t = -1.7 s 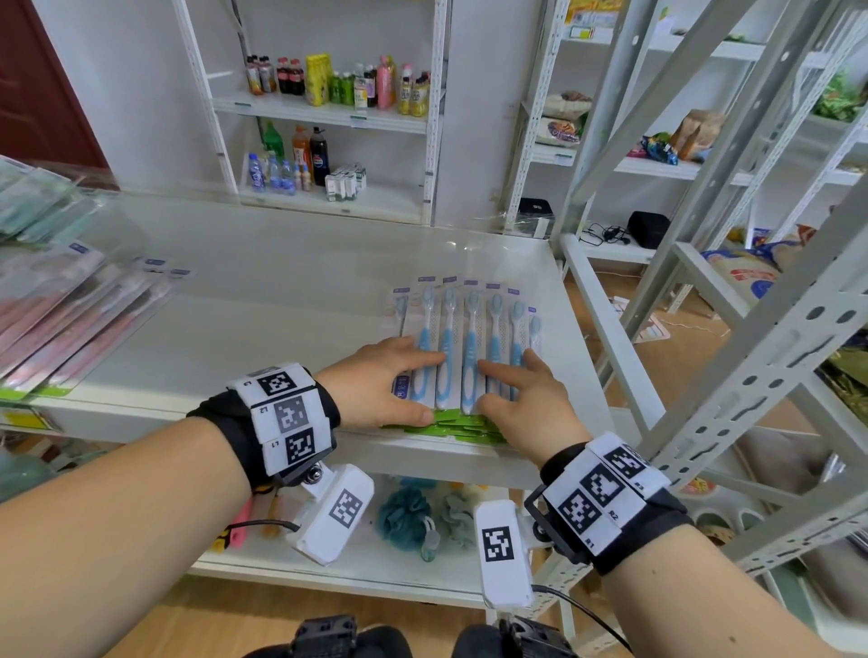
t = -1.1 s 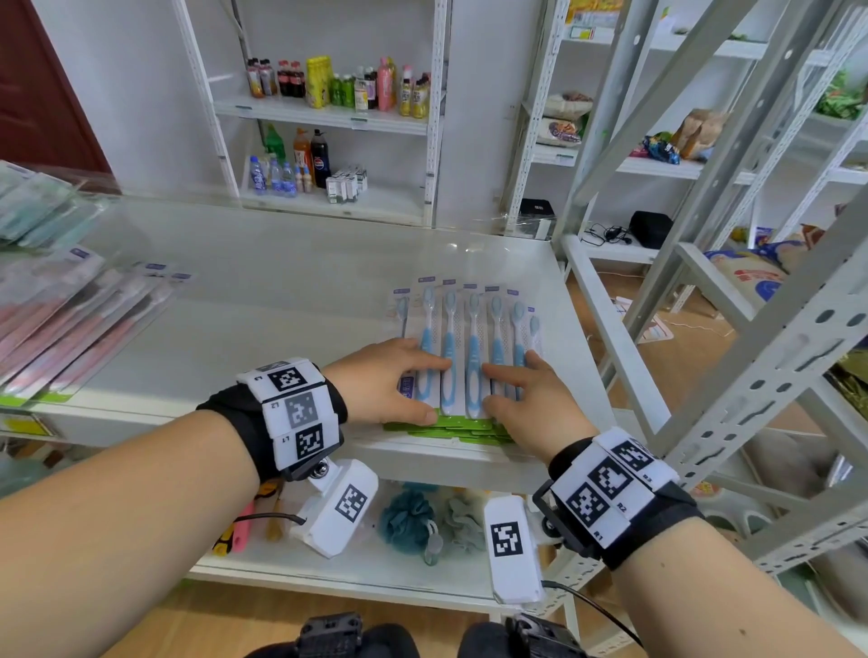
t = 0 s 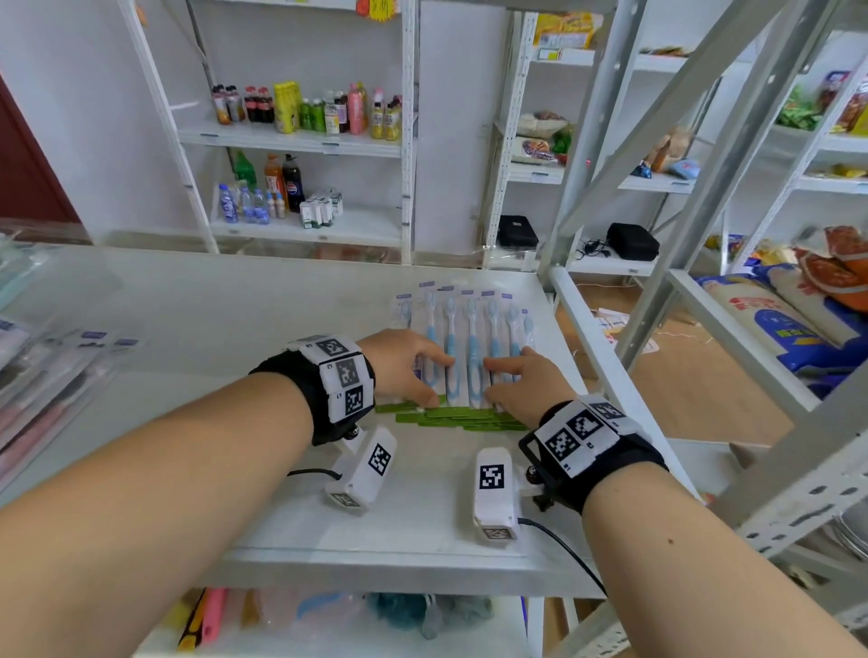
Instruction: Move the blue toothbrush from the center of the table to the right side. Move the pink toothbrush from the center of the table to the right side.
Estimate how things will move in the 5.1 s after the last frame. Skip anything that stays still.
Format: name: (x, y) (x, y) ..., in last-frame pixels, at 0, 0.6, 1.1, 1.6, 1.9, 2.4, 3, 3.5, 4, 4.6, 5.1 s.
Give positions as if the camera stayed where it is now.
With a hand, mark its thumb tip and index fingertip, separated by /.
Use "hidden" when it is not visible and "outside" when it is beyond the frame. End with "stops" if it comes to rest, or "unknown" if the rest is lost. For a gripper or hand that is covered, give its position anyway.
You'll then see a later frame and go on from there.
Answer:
bunch of blue toothbrush packs: (462, 353) (468, 315) (466, 303) stops
pile of pink toothbrush packs: (41, 393) (41, 393) (41, 393) (41, 393) (41, 393) (41, 393) (41, 393) (46, 410) (145, 408) (138, 415) (117, 427)
pink toothbrush pack 1: hidden hidden hidden hidden hidden hidden hidden outside (14, 406) (36, 410) (21, 383)
left hand: (437, 402)/(451, 358) (444, 349)/(456, 317) (442, 337)/(455, 308) (443, 337)/(443, 301) (420, 324)/(419, 299) (250, 344)/(257, 323) outside outside outside/(34, 422) (54, 445)/(17, 452) (18, 396)/outside
right hand: (492, 395)/(483, 357) (485, 344)/(485, 318) (482, 332)/(481, 305) (487, 326)/(487, 296) (469, 335)/(468, 305) (328, 359)/(344, 321) outside/(57, 393) outside/(34, 397) (97, 424)/(146, 433) (110, 442)/(155, 454) (149, 409)/(157, 442)

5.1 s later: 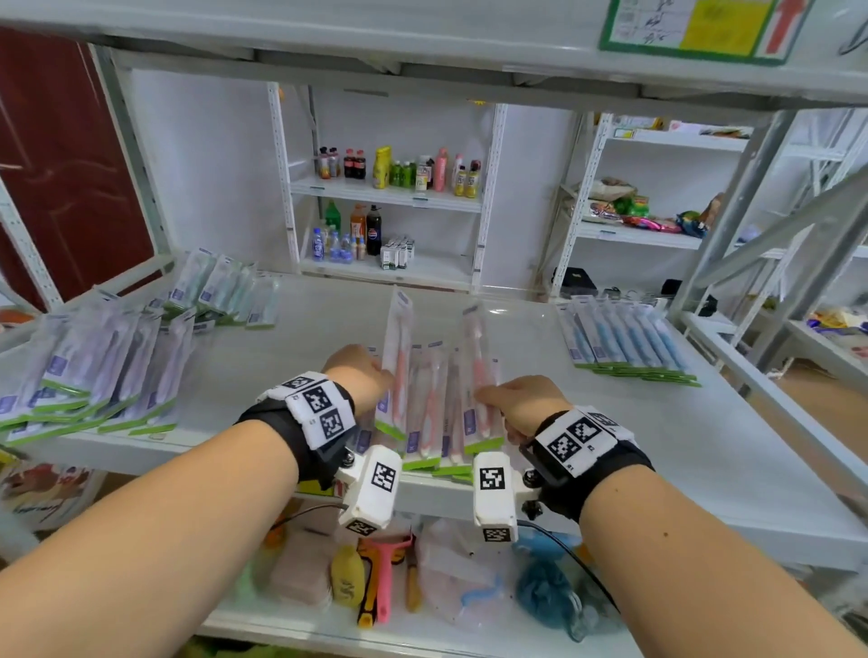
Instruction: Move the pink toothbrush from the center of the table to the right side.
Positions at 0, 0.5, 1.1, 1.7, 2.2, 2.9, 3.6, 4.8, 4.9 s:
pink toothbrush pack 1: (396, 366) (593, 401) (665, 440) (675, 446) (676, 453) (684, 453) hidden (685, 440) (685, 440)
pink toothbrush pack 2: (479, 380) (672, 419) (732, 453) (736, 456) (737, 464) (733, 461) (719, 437) stops
pink toothbrush pack 3: hidden hidden (394, 406) (394, 406) (394, 406) (394, 406) (394, 406) (393, 378) (391, 373)
left hand: (388, 376)/(376, 392) (581, 422)/(584, 431) (660, 462)/(668, 466) (672, 464)/(670, 446) (686, 468)/(669, 439) (731, 488)/(699, 435) (595, 412)/(582, 399) (388, 416)/(374, 415) (382, 404)/(369, 407)
right hand: (478, 391)/(498, 412) (663, 435)/(669, 436) (730, 462)/(727, 445) (728, 461)/(721, 439) (722, 472)/(712, 448) (722, 475)/(711, 447) (660, 409)/(658, 402) (486, 421)/(501, 431) (490, 419)/(502, 428)

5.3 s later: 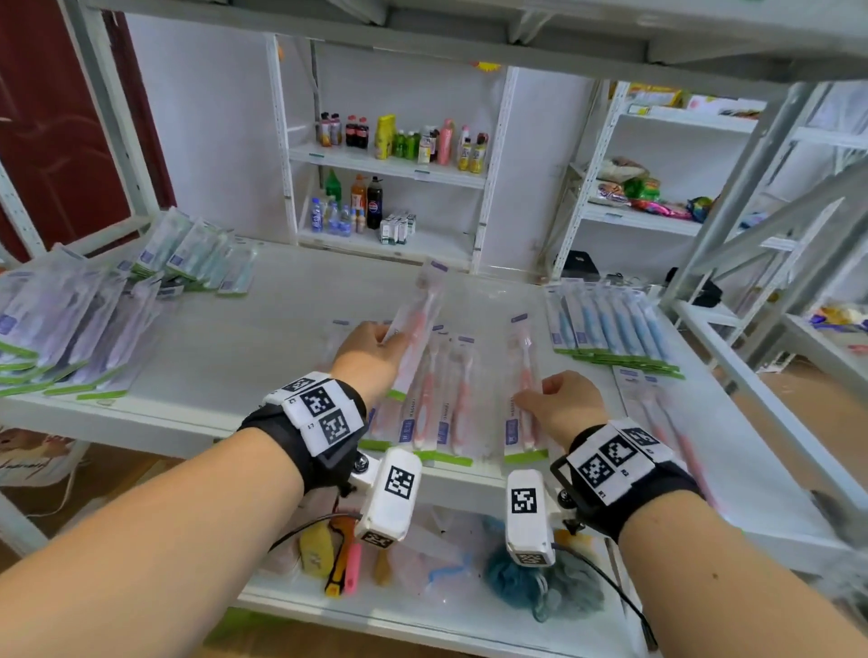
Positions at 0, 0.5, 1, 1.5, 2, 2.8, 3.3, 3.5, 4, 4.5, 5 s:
pink toothbrush pack 3: (416, 330) (572, 392) (599, 414) (608, 425) (607, 434) (624, 421) (627, 421) (621, 430) stops
pink toothbrush pack 4: (523, 388) (629, 419) (635, 434) (633, 436) (635, 439) (641, 435) (644, 436) (648, 438) (641, 434) stops
left hand: (405, 334)/(398, 356) (552, 420)/(570, 422) (592, 445)/(599, 439) (596, 448)/(603, 445) (605, 453)/(581, 405) (646, 481)/(632, 440) (642, 476)/(638, 447) (631, 460)/(609, 403) (442, 363)/(437, 345) (321, 397)/(291, 379) (314, 402)/(286, 397)
right hand: (519, 392)/(532, 397) (620, 429)/(642, 428) (625, 438)/(647, 428) (630, 440)/(641, 430) (654, 443)/(660, 422) (644, 470)/(658, 428) (649, 466)/(662, 428) (654, 451)/(662, 417) (523, 397)/(531, 386) (430, 400)/(452, 423) (429, 414)/(442, 429)

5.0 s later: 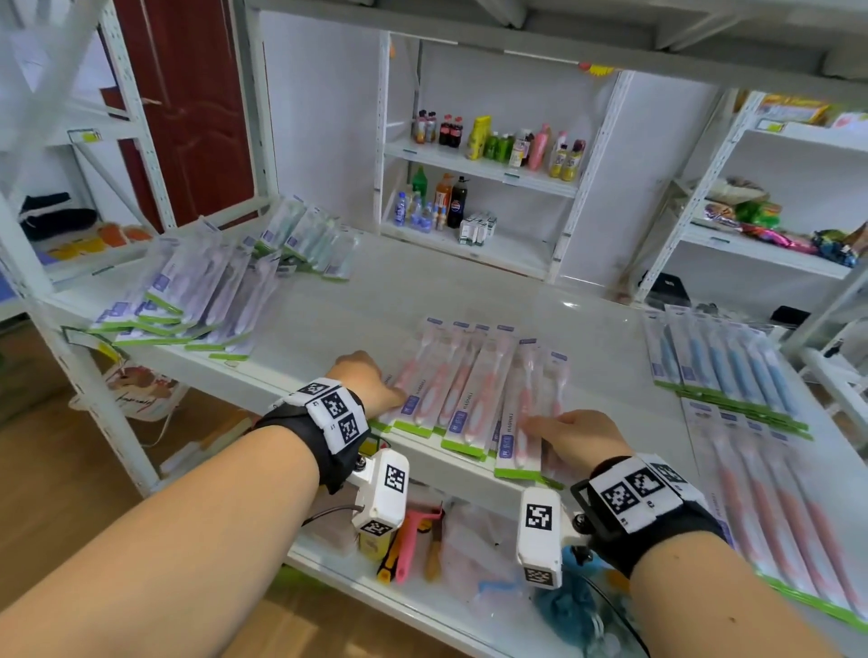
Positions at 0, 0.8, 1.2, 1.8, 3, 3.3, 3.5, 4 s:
pink toothbrush pack 5: (407, 373) (396, 345) (432, 305) (641, 424) (650, 462) (660, 454) (659, 449) (673, 453)
pink toothbrush pack 6: (519, 410) (572, 402) (677, 448) (702, 476) (696, 470) stops
left hand: (406, 395)/(379, 385) (384, 360)/(379, 352) (421, 344)/(428, 334) (634, 456)/(642, 451) (670, 493)/(640, 450) (725, 568)/(713, 476) (720, 569)/(714, 481) (743, 572)/(733, 489)
right hand: (518, 426)/(529, 444) (581, 420)/(591, 406) (684, 465)/(689, 428) (713, 483)/(697, 464) (787, 523)/(795, 493) (774, 528)/(797, 494) (757, 535)/(792, 493) (764, 544)/(801, 500)

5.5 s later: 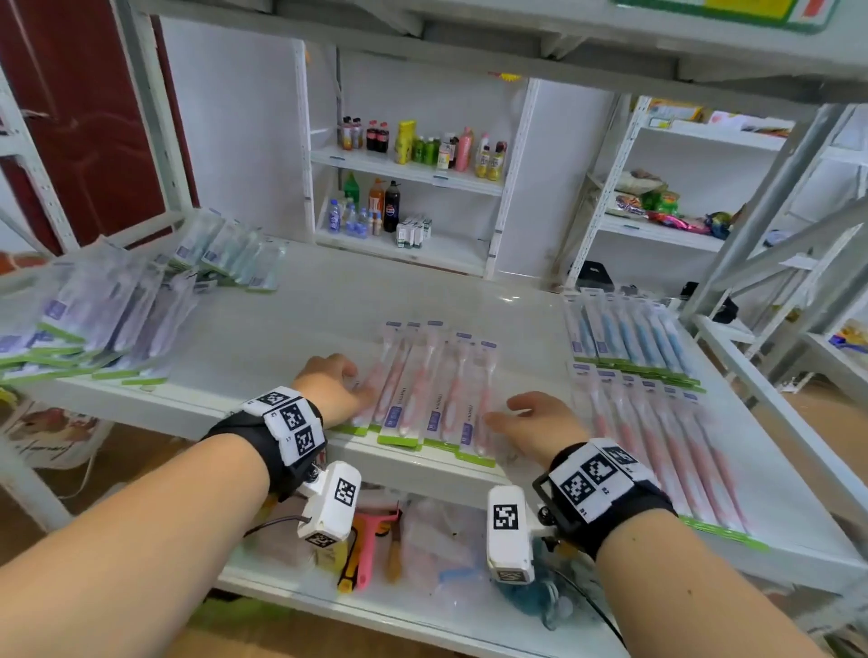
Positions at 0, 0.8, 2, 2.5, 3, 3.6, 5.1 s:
pink toothbrush pack 7: (376, 380) (365, 370) (424, 307) (568, 408) (575, 420) (575, 428) (578, 431)
pink toothbrush pack 8: (479, 402) (487, 392) (592, 365) (734, 409) (758, 437) (715, 454) (715, 452)
left hand: (374, 389)/(354, 373) (360, 403)/(339, 395) (409, 342)/(414, 346) (551, 428)/(565, 430) (562, 434)/(567, 421) (566, 443)/(560, 418) (576, 450)/(571, 423)
right hand: (488, 413)/(508, 400) (475, 429)/(502, 435) (591, 374)/(582, 399) (744, 439)/(724, 435) (760, 469)/(749, 471) (729, 475)/(719, 474) (710, 470)/(719, 449)

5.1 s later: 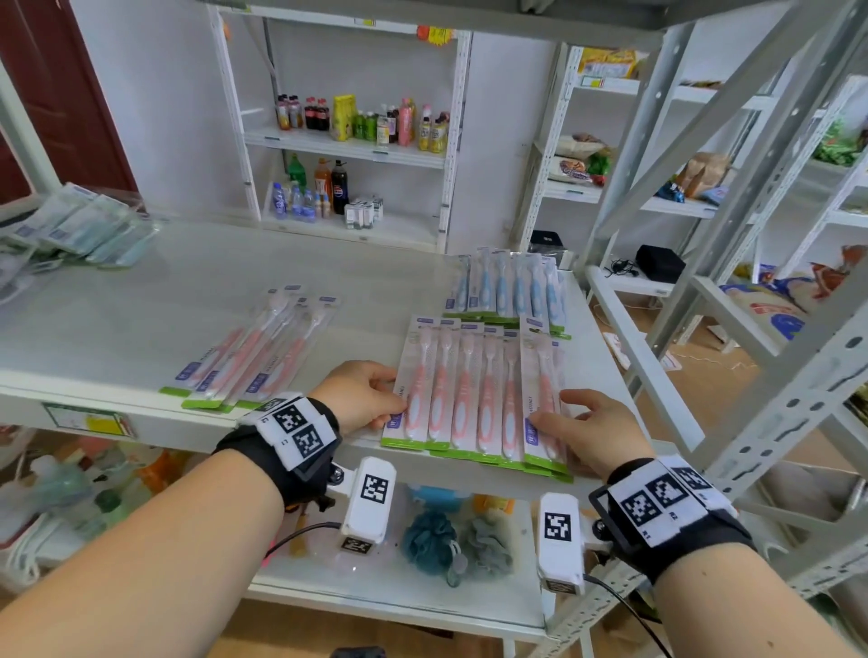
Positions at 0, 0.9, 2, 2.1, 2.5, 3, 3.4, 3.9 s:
pink toothbrush pack 9: hidden (229, 336) (157, 302) (155, 304) (157, 299) (157, 269) (301, 273) (432, 337)
pink toothbrush pack 10: (289, 355) (289, 355) (296, 344) (294, 344) (299, 335) (357, 306) (446, 309) (510, 364)
left hand: (403, 400)/(409, 376) (245, 371)/(229, 349) (149, 342)/(163, 331) (144, 339)/(159, 328) (145, 343)/(158, 322) (143, 285)/(175, 309) (290, 312)/(289, 313) (418, 370)/(423, 367)
right hand: (532, 409)/(554, 389) (317, 346)/(344, 342) (282, 375)/(326, 375) (283, 378)/(326, 377) (282, 381)/(321, 375) (368, 343)/(360, 342) (456, 380)/(448, 364) (528, 423)/(516, 414)

